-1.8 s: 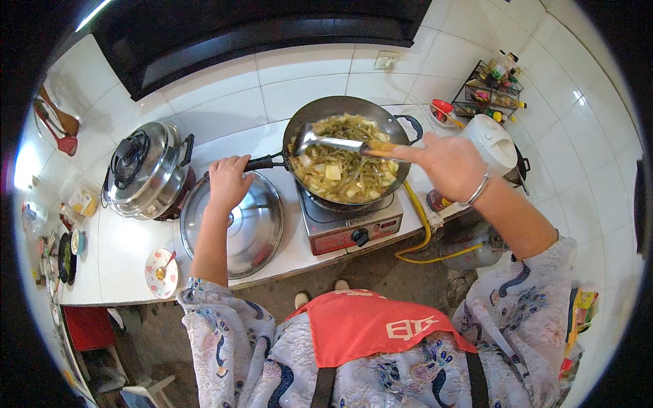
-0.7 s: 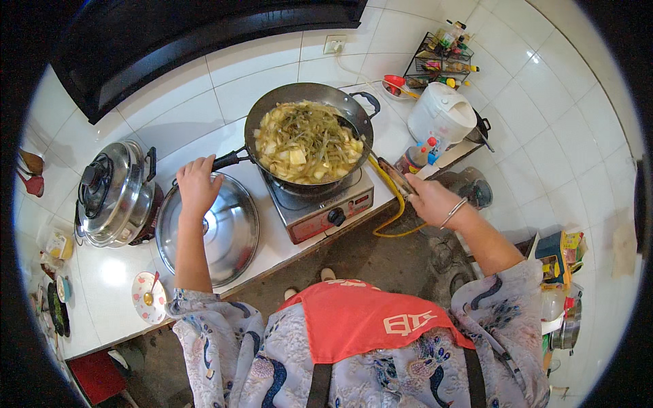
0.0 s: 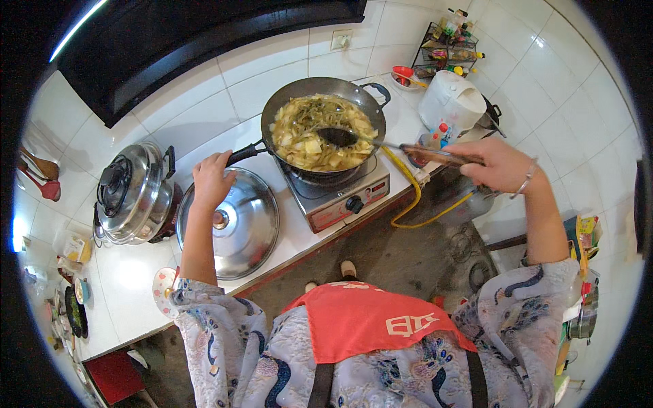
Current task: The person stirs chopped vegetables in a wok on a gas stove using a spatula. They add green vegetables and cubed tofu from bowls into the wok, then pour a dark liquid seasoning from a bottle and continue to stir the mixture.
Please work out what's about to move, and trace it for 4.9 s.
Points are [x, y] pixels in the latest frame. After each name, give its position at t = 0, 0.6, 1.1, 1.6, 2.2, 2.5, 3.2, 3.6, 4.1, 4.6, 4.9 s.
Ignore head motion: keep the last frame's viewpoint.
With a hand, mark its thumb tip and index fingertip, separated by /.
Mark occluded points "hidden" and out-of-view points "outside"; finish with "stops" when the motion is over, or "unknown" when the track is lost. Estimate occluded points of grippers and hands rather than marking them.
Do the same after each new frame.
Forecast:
metal spatula with wooden handle: [393, 147] [428, 124] [405, 133] [393, 159] [190, 362] [139, 364] [80, 301] [81, 281] [93, 295] [151, 335] [254, 366]
blue bowl with white inside: [82, 291] [82, 291] [82, 291] [82, 291] [82, 291] [82, 291] [82, 291] [86, 283] [88, 283] [131, 305] [169, 301]
white tofu cubes: hidden [79, 290] [79, 290] [79, 290] [79, 290] [79, 290] [79, 290] [84, 284] [86, 284] [127, 307] [166, 305]
left hand: [233, 174]/[228, 152] [249, 176]/[239, 152] [260, 218]/[249, 192] [277, 288]/[257, 269] outside outside [99, 340]/[100, 336] [94, 289]/[98, 292] [95, 292]/[95, 285] [131, 315]/[140, 306] [169, 307]/[180, 302]
right hand: [467, 170]/[446, 152] [460, 186]/[457, 163] [419, 194]/[416, 205] [416, 211]/[415, 228] [252, 391]/[260, 388] [191, 399]/[190, 397] [106, 338]/[106, 337] [97, 324]/[97, 323] [105, 340]/[105, 338] [164, 377]/[162, 371] [226, 392]/[226, 386]

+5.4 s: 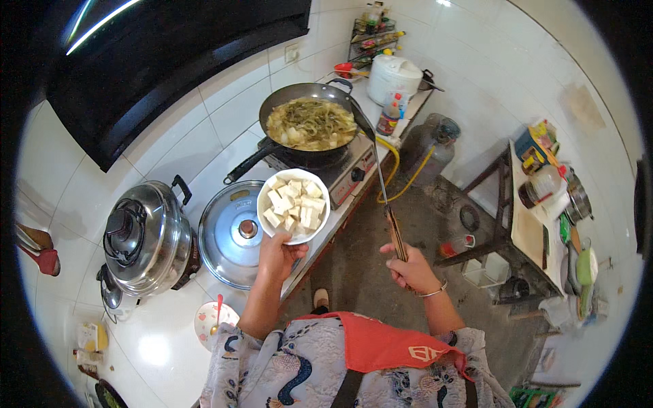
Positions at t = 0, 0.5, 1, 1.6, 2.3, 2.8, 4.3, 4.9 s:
metal spatula with wooden handle: [385, 196] [359, 131] [340, 117] [363, 93] [367, 89] [368, 95] [371, 88] [356, 93]
blue bowl with white inside: [293, 206] [264, 179] [296, 173] [277, 202] [296, 187] [298, 166] [278, 97] [267, 108]
white tofu cubes: [293, 206] [267, 176] [299, 171] [278, 198] [299, 183] [304, 159] [316, 110] [316, 110]
left hand: [287, 236]/[287, 222] [271, 207]/[261, 199] [309, 198]/[300, 198] [294, 224]/[283, 222] [313, 212]/[309, 210] [314, 187]/[299, 189] [270, 116]/[258, 93] [268, 128]/[247, 113]
right hand: [391, 264]/[387, 249] [396, 160]/[384, 148] [382, 116]/[363, 108] [404, 91]/[386, 86] [402, 86]/[387, 84] [402, 88]/[388, 87] [404, 95]/[391, 89] [392, 99]/[376, 95]

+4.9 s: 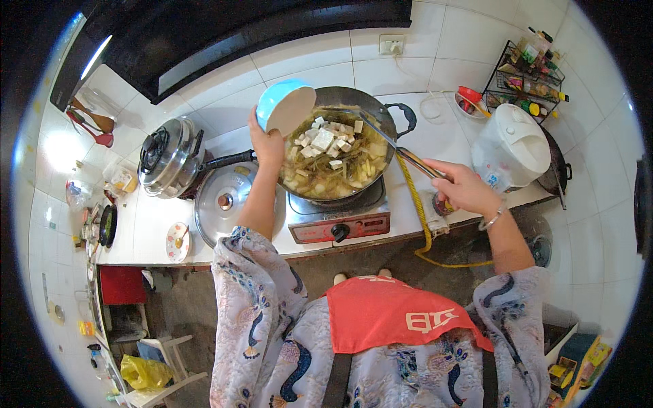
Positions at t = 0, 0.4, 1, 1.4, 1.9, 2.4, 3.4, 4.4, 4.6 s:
blue bowl with white inside: [286, 108] [282, 116] [286, 126] [293, 138] [310, 152] [280, 161] [228, 199] [182, 244] [186, 239]
left hand: [274, 131]/[257, 108] [277, 139]/[280, 136] [271, 140]/[277, 145] [276, 152]/[280, 154] [285, 155]/[290, 162] [263, 175]/[268, 175] [229, 225]/[233, 220] [181, 250]/[184, 255] [185, 250]/[187, 253]
right hand: [438, 185]/[426, 164] [442, 187]/[433, 164] [422, 177]/[414, 156] [409, 156]/[408, 136] [314, 131]/[306, 116] [333, 119]/[329, 112] [439, 192]/[432, 163] [422, 184]/[429, 168] [425, 190]/[431, 173]

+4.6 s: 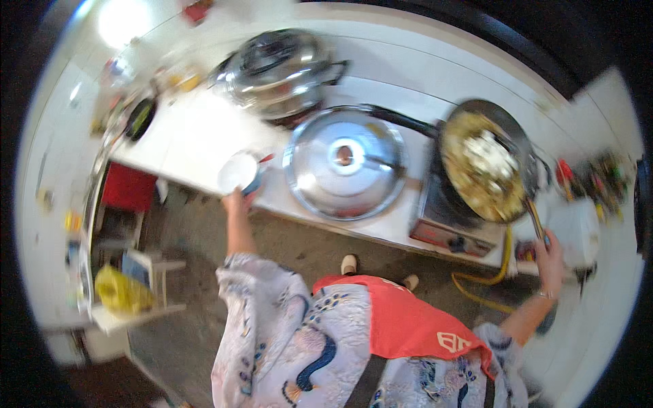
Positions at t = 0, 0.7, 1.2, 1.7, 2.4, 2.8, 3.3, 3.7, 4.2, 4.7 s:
metal spatula with wooden handle: [531, 202] [542, 201] [538, 199] [546, 230] [540, 210] [548, 231] [525, 186] [539, 199] [527, 191] [525, 203]
left hand: [238, 187]/[236, 191] [336, 155]/[324, 143] [443, 189]/[441, 175] [415, 187]/[412, 174] [420, 182]/[419, 170] [421, 179]/[421, 169] [411, 179]/[411, 168] stops
right hand: [541, 242]/[546, 230] [542, 266]/[546, 245] [556, 246]/[557, 224] [571, 284]/[573, 259] [549, 269]/[552, 249] [561, 287]/[567, 263] [537, 234]/[540, 215] [548, 255]/[551, 234] [535, 247]/[539, 226] [532, 265]/[537, 242]

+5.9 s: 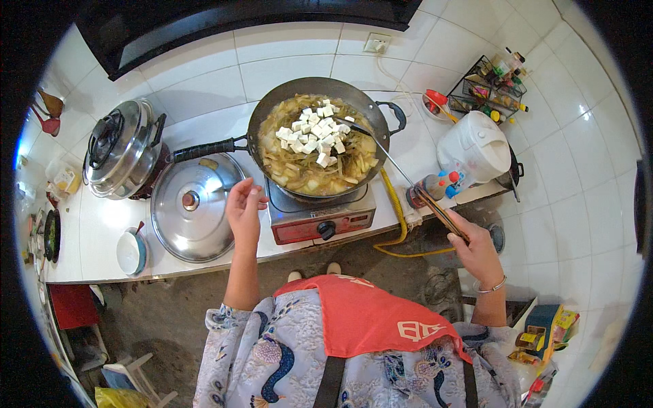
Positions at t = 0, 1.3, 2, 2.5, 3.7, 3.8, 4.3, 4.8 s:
metal spatula with wooden handle: [408, 180] [396, 202] [402, 186] [388, 156] [381, 157] [378, 159] [370, 155] [353, 137]
left hand: [254, 190]/[251, 180] [254, 189]/[251, 180] [251, 191]/[249, 182] [251, 190]/[249, 181] [243, 200]/[241, 190] [243, 200]/[241, 190] [245, 198]/[243, 188] [239, 202]/[237, 193]
right hand: [452, 237]/[450, 212] [446, 261]/[443, 235] [446, 247]/[444, 223] [419, 211]/[420, 187] [409, 204]/[404, 188] [406, 208]/[402, 192] [404, 212]/[401, 192] [403, 174]/[393, 153]

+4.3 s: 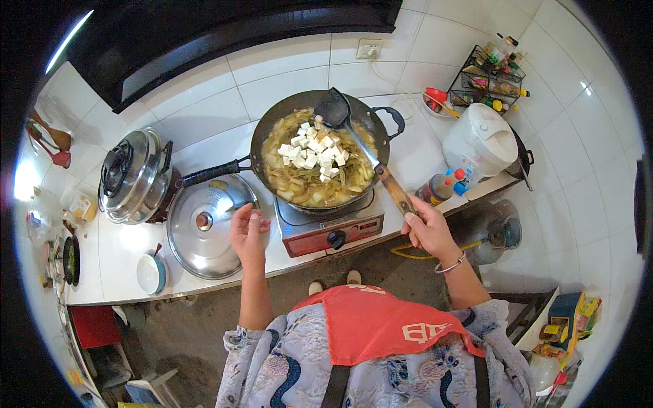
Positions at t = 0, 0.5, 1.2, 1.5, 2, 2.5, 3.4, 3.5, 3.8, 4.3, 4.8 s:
metal spatula with wooden handle: [373, 161] [354, 146] [384, 173] [398, 167] [391, 180] [377, 169] [385, 170] [389, 165] stops
left hand: [253, 215]/[251, 206] [248, 220]/[245, 211] [253, 209]/[251, 200] [256, 208]/[254, 198] [255, 211]/[253, 203] [255, 211]/[254, 202] [256, 208]/[254, 199] [256, 209]/[255, 199] [246, 212]/[244, 203] [243, 209]/[240, 198] [264, 203]/[258, 192]
right hand: [408, 215]/[404, 196] [404, 177]/[392, 158] [436, 227]/[430, 203] [435, 226]/[433, 203] [442, 232]/[438, 205] [435, 214]/[424, 189] [428, 227]/[424, 202] [429, 222]/[426, 197] [412, 203]/[408, 189] [425, 195]/[450, 190] [446, 182]/[441, 175]

